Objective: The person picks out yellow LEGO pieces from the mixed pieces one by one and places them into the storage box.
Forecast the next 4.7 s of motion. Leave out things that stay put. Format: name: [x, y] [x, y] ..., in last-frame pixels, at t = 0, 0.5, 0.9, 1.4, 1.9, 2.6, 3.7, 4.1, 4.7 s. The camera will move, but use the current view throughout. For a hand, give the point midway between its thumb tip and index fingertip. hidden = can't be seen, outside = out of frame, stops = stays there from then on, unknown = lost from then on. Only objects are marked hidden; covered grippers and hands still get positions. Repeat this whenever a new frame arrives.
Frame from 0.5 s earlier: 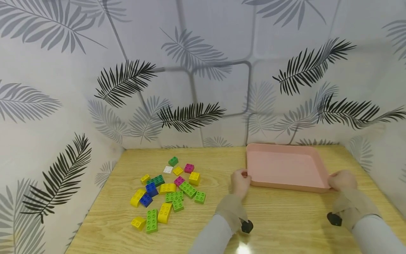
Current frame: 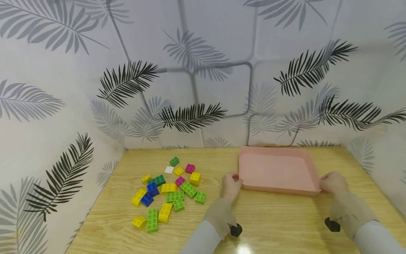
pink plastic tray: [278, 170] [266, 173] [258, 177] [251, 181] [249, 185] [247, 189] stops
left hand: [239, 173] [229, 178] [221, 182] [215, 186] [212, 190] [209, 195] [200, 179] [179, 181] [146, 202]
right hand: [314, 178] [303, 182] [294, 186] [288, 191] [287, 195] [286, 199] stops

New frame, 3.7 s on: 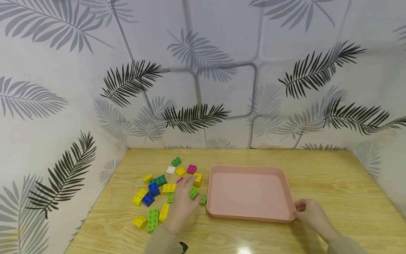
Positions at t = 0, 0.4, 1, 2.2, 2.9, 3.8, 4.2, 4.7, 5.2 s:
small yellow sloped brick: [140, 222] [140, 222] hidden [140, 221] [138, 213] [185, 175] [205, 168] [218, 170] [224, 175]
left hand: [201, 180] [180, 181] [147, 202] [148, 215] [143, 206] [187, 171] [206, 164] [220, 168] [225, 171]

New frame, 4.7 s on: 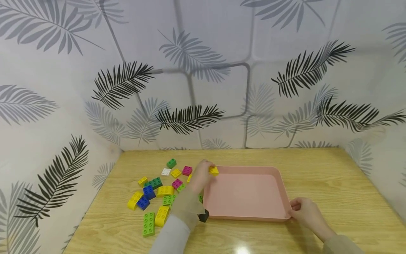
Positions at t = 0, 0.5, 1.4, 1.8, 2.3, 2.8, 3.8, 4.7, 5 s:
small yellow sloped brick: [213, 171] [220, 175] [222, 180] stops
left hand: [215, 168] [220, 171] [221, 175] [222, 175] [226, 168] [224, 166] [175, 187] [170, 205] [170, 207]

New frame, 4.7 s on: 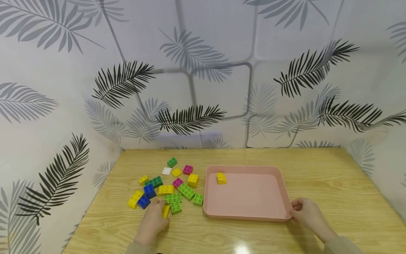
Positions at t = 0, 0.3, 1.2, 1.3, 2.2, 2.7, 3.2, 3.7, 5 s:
long yellow curved brick: [166, 211] [166, 211] [160, 203] [158, 196] [189, 166] [211, 162] [226, 166] [239, 174] [240, 182]
left hand: [171, 205] [171, 206] [166, 196] [164, 191] [192, 163] [214, 158] [227, 164] [239, 172] [239, 178]

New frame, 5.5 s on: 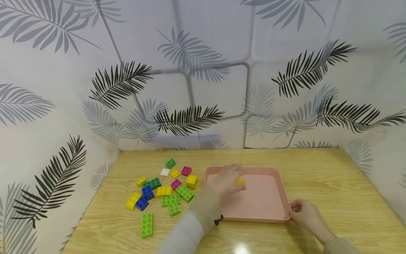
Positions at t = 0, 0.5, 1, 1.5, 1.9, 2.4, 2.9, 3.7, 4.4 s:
long yellow curved brick: [133, 200] [133, 200] [133, 200] [133, 200] [133, 200] [135, 198] [134, 199] [141, 177] [189, 158]
left hand: [244, 174] [227, 168] [191, 162] [153, 173] [141, 191] [142, 194] [141, 194] [147, 173] [191, 156]

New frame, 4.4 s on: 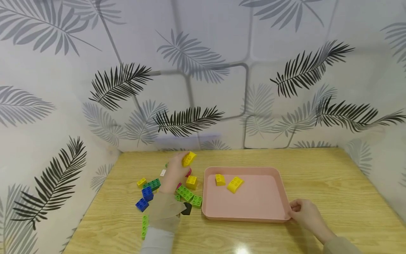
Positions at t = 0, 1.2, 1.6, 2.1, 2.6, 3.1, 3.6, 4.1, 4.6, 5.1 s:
long yellow curved brick: [188, 159] [243, 169] [254, 176] [257, 184] [257, 187] stops
left hand: [191, 156] [242, 167] [254, 173] [254, 178] [253, 180] [253, 181] [257, 178] [244, 163] [218, 158] [193, 157]

